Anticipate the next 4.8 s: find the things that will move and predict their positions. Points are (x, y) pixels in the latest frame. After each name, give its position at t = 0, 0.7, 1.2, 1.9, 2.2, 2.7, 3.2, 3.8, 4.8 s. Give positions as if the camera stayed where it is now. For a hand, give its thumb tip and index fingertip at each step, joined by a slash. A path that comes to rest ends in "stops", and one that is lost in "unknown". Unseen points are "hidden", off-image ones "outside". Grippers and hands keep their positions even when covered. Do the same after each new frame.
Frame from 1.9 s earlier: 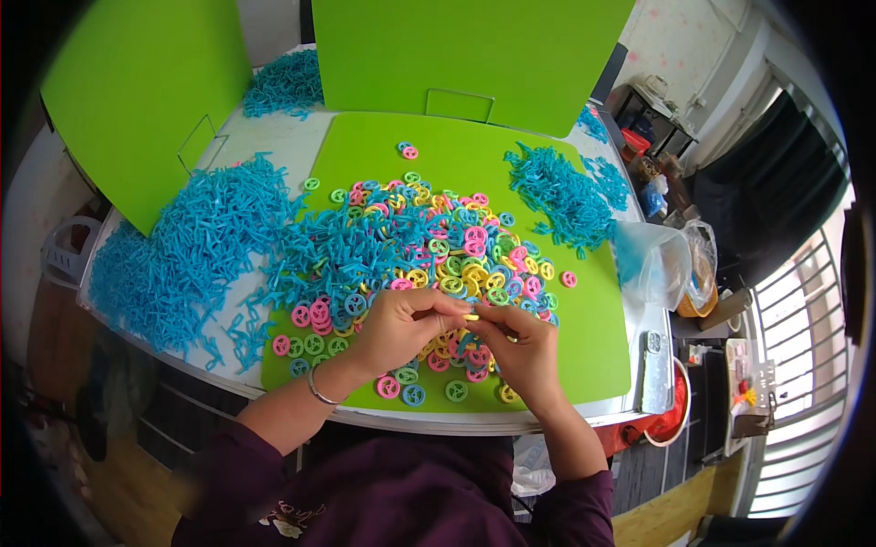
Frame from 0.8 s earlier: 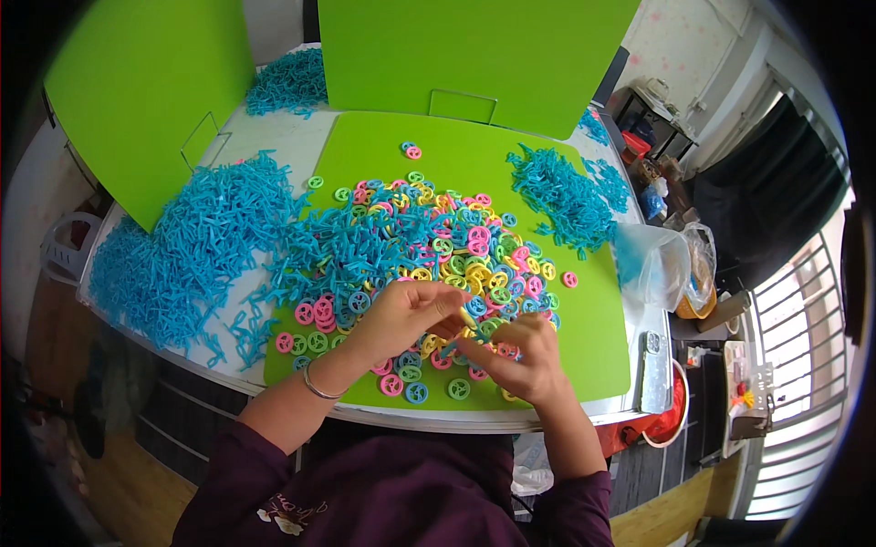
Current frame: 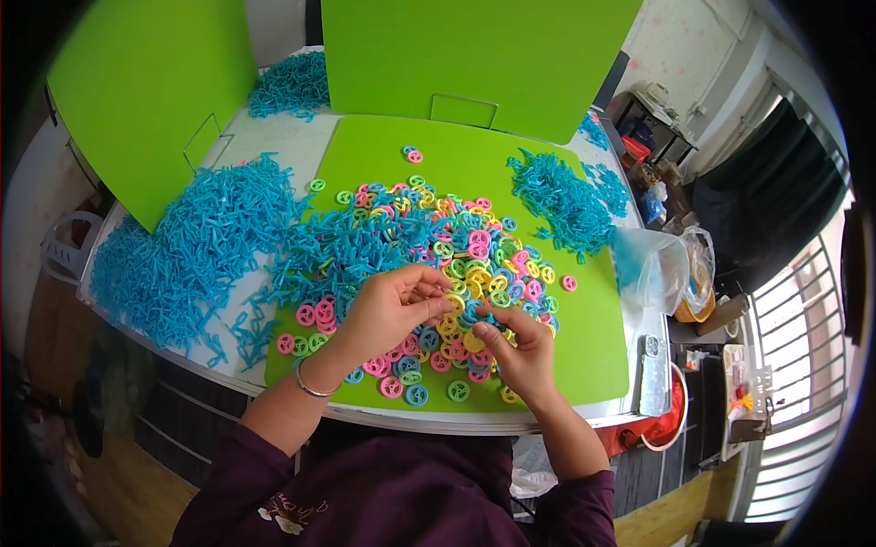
yellow plastic wheel: (453, 304) (471, 312) (473, 312) (550, 435) hidden hidden hidden hidden hidden
blue plastic clip: (489, 320) (483, 321) (484, 322) (566, 440) hidden hidden hidden hidden hidden
green plastic wheel: hidden hidden hidden hidden hidden (411, 252) (407, 244) (450, 283) (448, 276)
left hand: (449, 307)/(446, 303) (457, 312)/(461, 303) (457, 311)/(463, 299) (418, 391)/(434, 354) (413, 372)/(421, 350) (415, 261)/(408, 249) (397, 241)/(404, 229) (436, 278)/(444, 269) (440, 284)/(445, 262)
right hand: (477, 328)/(478, 310) (468, 333)/(464, 319) (473, 330)/(477, 306) (560, 455)/(560, 432) (555, 450)/(557, 419) (437, 272)/(449, 255) (437, 270)/(445, 241) (464, 299)/(462, 284) (466, 318)/(470, 281)

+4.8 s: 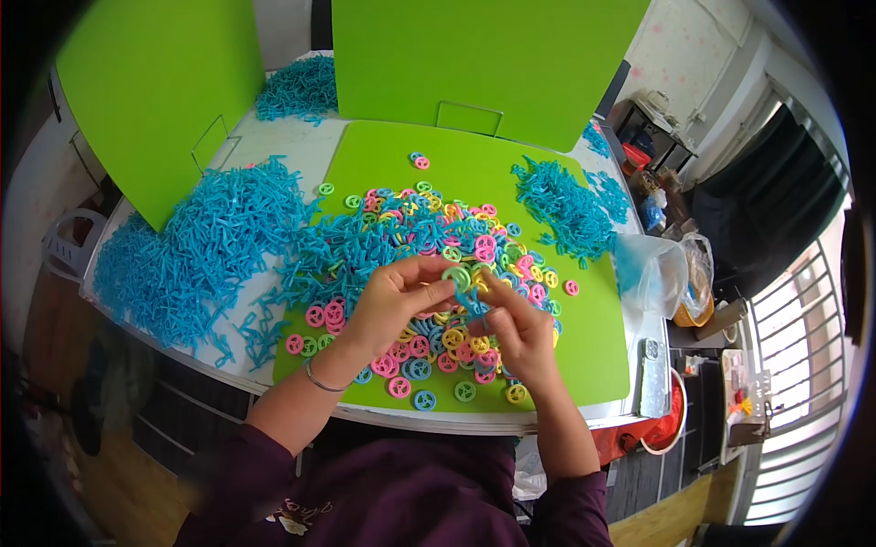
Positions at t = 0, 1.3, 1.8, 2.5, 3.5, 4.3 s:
green plastic wheel: (456, 279) hidden (479, 336) hidden hidden hidden
blue plastic clip: (471, 304) (494, 317) (482, 318) (474, 316) (473, 320) (555, 459)
green plastic wheel: hidden hidden hidden (472, 305) (471, 302) (539, 453)
left hand: (448, 287)/(453, 266) (439, 295)/(434, 282) (461, 308)/(462, 297) (450, 306)/(463, 301) (457, 308)/(459, 303) (384, 307)/(396, 273)
right hand: (473, 321)/(476, 285) (501, 296)/(489, 281) (488, 301)/(485, 283) (481, 309)/(482, 302) (477, 312)/(480, 301) (567, 461)/(563, 435)

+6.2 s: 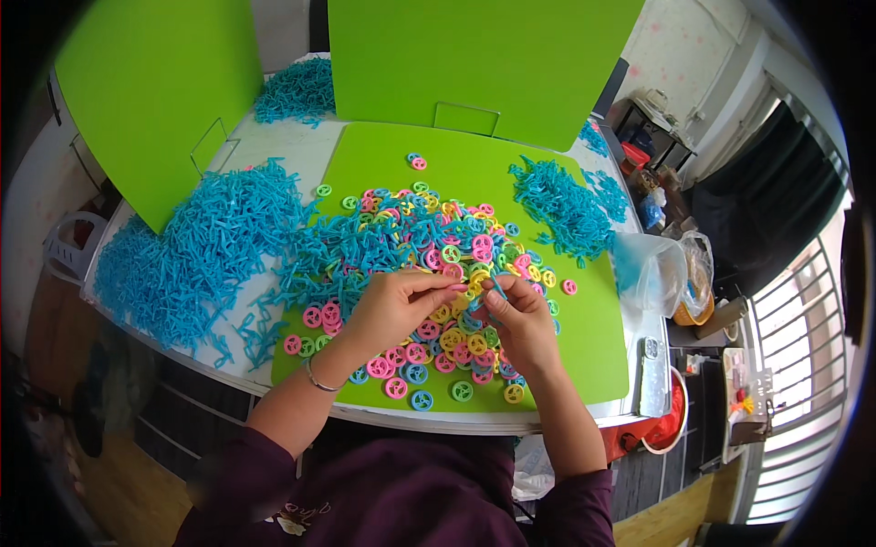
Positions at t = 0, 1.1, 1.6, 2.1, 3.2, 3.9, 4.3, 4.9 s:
pink plastic wheel: (457, 287) (466, 292) (464, 286) (468, 297) (464, 302) (472, 298) (466, 292) (501, 264)
blue plastic clip: (497, 287) (482, 291) (490, 290) (479, 297) (471, 328) (471, 327) (478, 313) (490, 289)
left hand: (451, 297)/(459, 281) (458, 303)/(462, 291) (458, 291)/(462, 280) (454, 302)/(467, 289) (455, 295)/(456, 290) (460, 301)/(468, 290) (461, 303)/(467, 269) (430, 322)/(432, 306)
right hand: (489, 293)/(482, 285) (486, 290)/(486, 291) (481, 294)/(486, 286) (482, 296)/(483, 296) (474, 302)/(477, 292) (475, 307)/(481, 299) (477, 306)/(478, 289) (496, 309)/(497, 276)

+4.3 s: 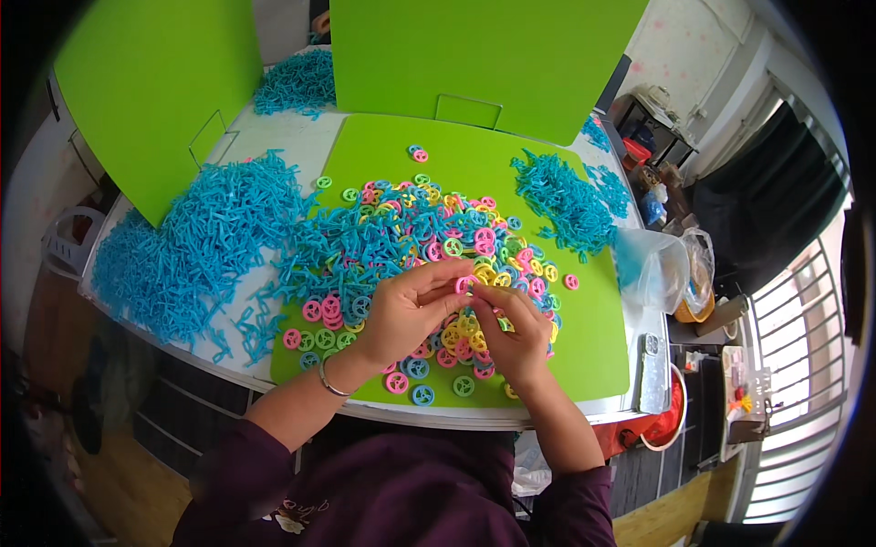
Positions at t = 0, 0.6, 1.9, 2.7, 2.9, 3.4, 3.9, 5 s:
pink plastic wheel: (467, 286) (502, 258) hidden hidden hidden hidden hidden hidden
blue plastic clip: (479, 307) (491, 283) hidden (475, 295) (477, 296) (524, 315) hidden hidden
pink plastic wheel: hidden hidden (459, 286) (464, 286) (467, 288) (503, 298) hidden hidden
left hand: (462, 297)/(468, 263) (430, 316)/(432, 300) (449, 283)/(455, 276) (448, 283)/(455, 277) (451, 286)/(458, 280) (391, 242)/(387, 219) (394, 268)/(390, 250) (454, 290)/(456, 283)
right hand: (478, 300)/(479, 283) (497, 303)/(498, 270) (462, 303)/(463, 293) (467, 305)/(473, 285) (468, 305)/(474, 284) (508, 323)/(514, 304) (556, 462)/(555, 428) (480, 291)/(476, 278)

